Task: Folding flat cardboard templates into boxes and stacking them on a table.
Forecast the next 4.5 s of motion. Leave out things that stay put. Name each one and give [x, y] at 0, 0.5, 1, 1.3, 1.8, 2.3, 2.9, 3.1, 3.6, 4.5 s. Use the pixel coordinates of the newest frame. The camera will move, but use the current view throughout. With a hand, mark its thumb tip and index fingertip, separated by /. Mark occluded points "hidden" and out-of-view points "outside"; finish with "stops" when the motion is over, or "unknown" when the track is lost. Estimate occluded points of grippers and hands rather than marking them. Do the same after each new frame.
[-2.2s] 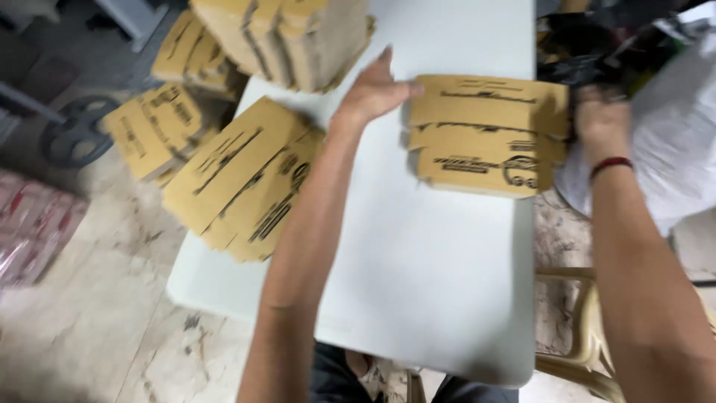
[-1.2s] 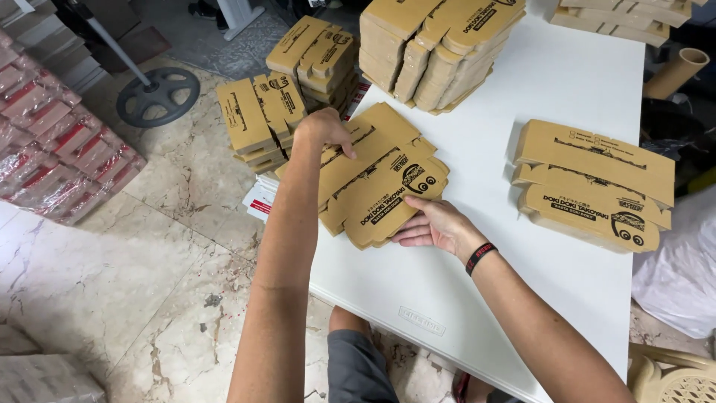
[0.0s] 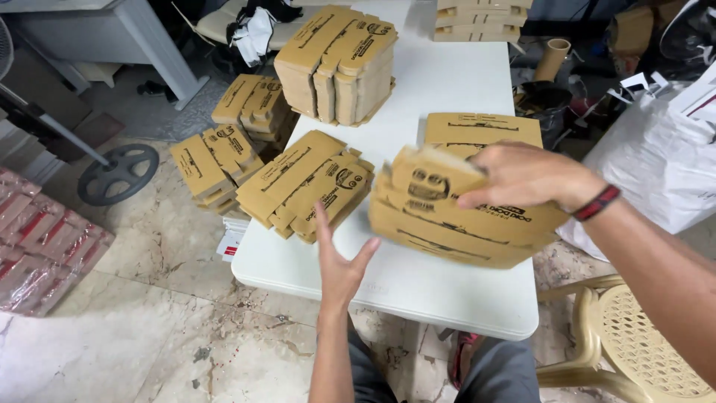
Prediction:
bundle of flat brown printed box templates: [464, 210] [466, 218] [464, 220] [461, 218] [461, 226] [417, 289] outside outside outside outside
left hand: [378, 239]/[320, 204] [409, 234]/[382, 197] [404, 246]/[387, 205] [404, 246]/[389, 209] [400, 245]/[378, 208] [387, 290]/[384, 280] outside/[357, 360] [347, 398]/[347, 359] [350, 368]/[341, 343] [299, 364]/[309, 396]
right hand: [458, 205]/[479, 199] [505, 221]/[545, 161] [531, 148]/[497, 150] [471, 144]/[469, 184] [439, 227]/[475, 198] [458, 269]/[509, 294] [420, 339]/[413, 318] [387, 361]/[400, 355] outside/[378, 385] outside/[355, 359]

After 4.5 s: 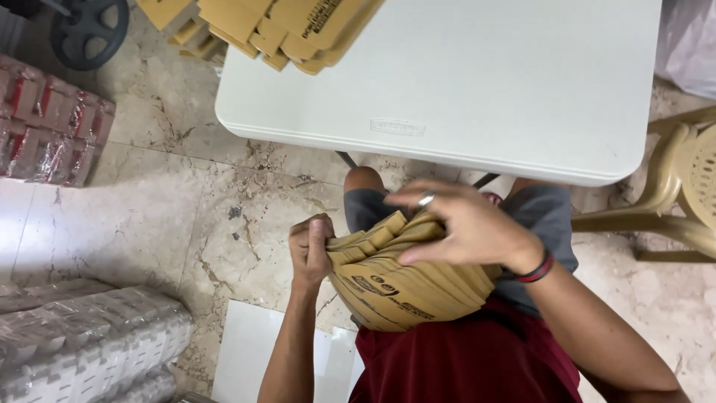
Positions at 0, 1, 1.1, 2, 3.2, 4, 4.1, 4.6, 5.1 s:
bundle of flat brown printed box templates: [405, 274] [412, 297] [410, 292] [413, 288] [406, 288] stops
left hand: [318, 221]/[333, 251] [289, 253]/[322, 281] [292, 252]/[324, 282] [295, 250]/[325, 281] [302, 249]/[327, 279] [310, 244]/[324, 274] stops
right hand: [397, 269]/[384, 214] [461, 293]/[444, 278] [457, 276]/[434, 239] [461, 297]/[440, 268] [460, 281]/[435, 265] [450, 268]/[432, 259] [455, 272]/[430, 268] [453, 307]/[430, 266] [448, 270]/[433, 261]

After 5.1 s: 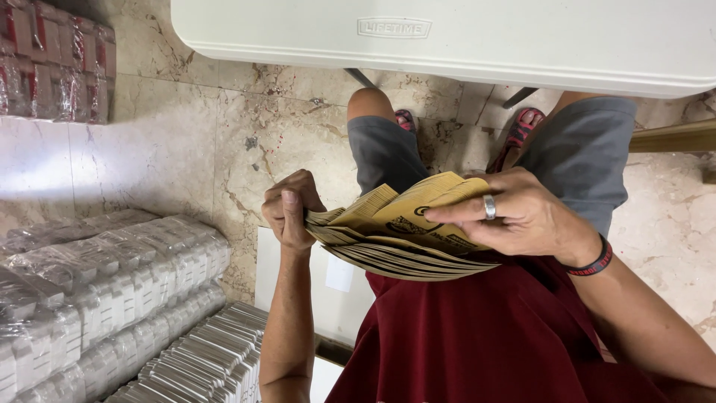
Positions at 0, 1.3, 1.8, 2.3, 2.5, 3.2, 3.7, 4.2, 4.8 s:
left hand: [291, 190]/[312, 220] [294, 191]/[313, 220] [296, 191]/[313, 221] [299, 191]/[318, 220] [301, 190]/[318, 220] [306, 180]/[313, 211] [306, 179]/[309, 209] [308, 178]/[314, 209] [309, 184]/[316, 213]
right hand: [452, 216]/[432, 208] [445, 270]/[432, 208] [442, 231]/[437, 199] [451, 246]/[439, 192] [453, 244]/[440, 189] [439, 261]/[417, 199] [441, 250]/[418, 198] [438, 266]/[411, 207] [440, 257]/[415, 207]

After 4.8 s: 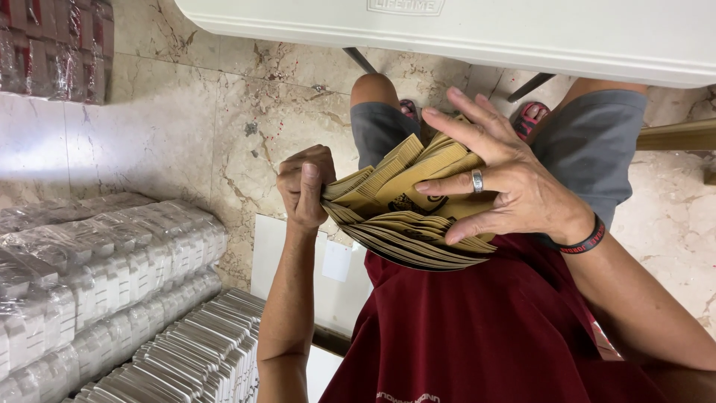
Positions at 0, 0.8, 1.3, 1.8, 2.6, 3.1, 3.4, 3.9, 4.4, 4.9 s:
left hand: [313, 163]/[318, 195] [315, 160]/[316, 191] [314, 161]/[317, 193] [317, 161]/[319, 191] [321, 158]/[322, 190] [321, 159]/[321, 189] [321, 157]/[320, 189] [324, 155]/[323, 187] [323, 154]/[324, 186] [341, 136]/[358, 153]
right hand: [445, 242]/[421, 190] [433, 253]/[416, 185] [431, 226]/[419, 182] [428, 260]/[409, 193] [431, 244]/[405, 196] [426, 250]/[407, 196] [417, 194]/[406, 192] [419, 257]/[401, 196] [421, 197]/[406, 198] [426, 212]/[440, 214]

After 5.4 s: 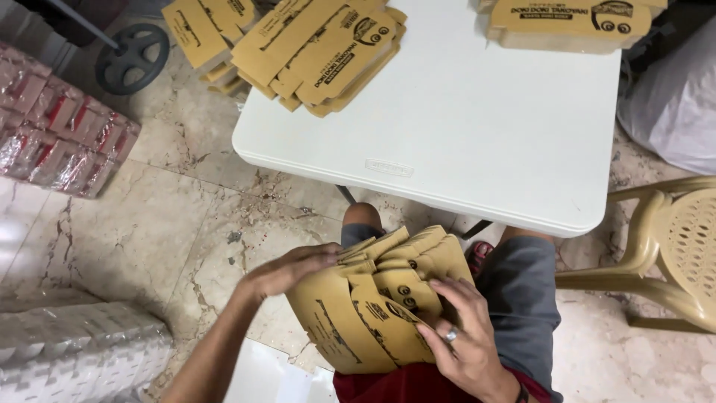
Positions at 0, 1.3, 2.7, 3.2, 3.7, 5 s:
bundle of flat brown printed box templates: [378, 302] [360, 304] [511, 124] [532, 107] [552, 90] [537, 146]
left hand: [332, 256]/[343, 245] [327, 309]/[342, 284] [458, 150]/[445, 108] unknown
right hand: [419, 324]/[439, 330] [402, 88]/[426, 147] unknown

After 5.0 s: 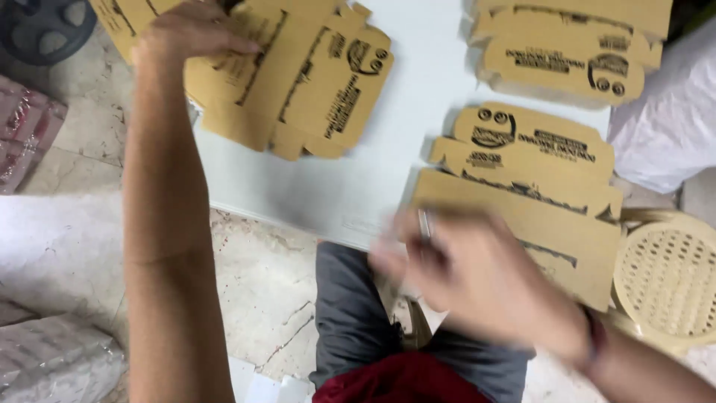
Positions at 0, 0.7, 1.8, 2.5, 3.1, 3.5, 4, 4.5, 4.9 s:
neat stack of flat brown box templates: [571, 47] [571, 47] [571, 47] [603, 34] [574, 53] [579, 48] stops
loose pile of flat brown box templates: [293, 76] [285, 62] [297, 63] [297, 63] [297, 63] [297, 63] [303, 65] [299, 57] [306, 55]
left hand: [262, 47]/[230, 25] [270, 46]/[225, 20] outside [487, 29]/[467, 22] [484, 40]/[466, 35] outside [287, 36]/[248, 21] [282, 14]/outside [276, 7]/outside
right hand: [376, 253]/[403, 265] [340, 98]/[344, 88] [699, 3]/[667, 50] [632, 41]/[646, 59] [631, 53]/[643, 70] [572, 65]/[567, 71] [341, 85]/[374, 87] [347, 93]/[368, 105] [359, 89]/[378, 105]

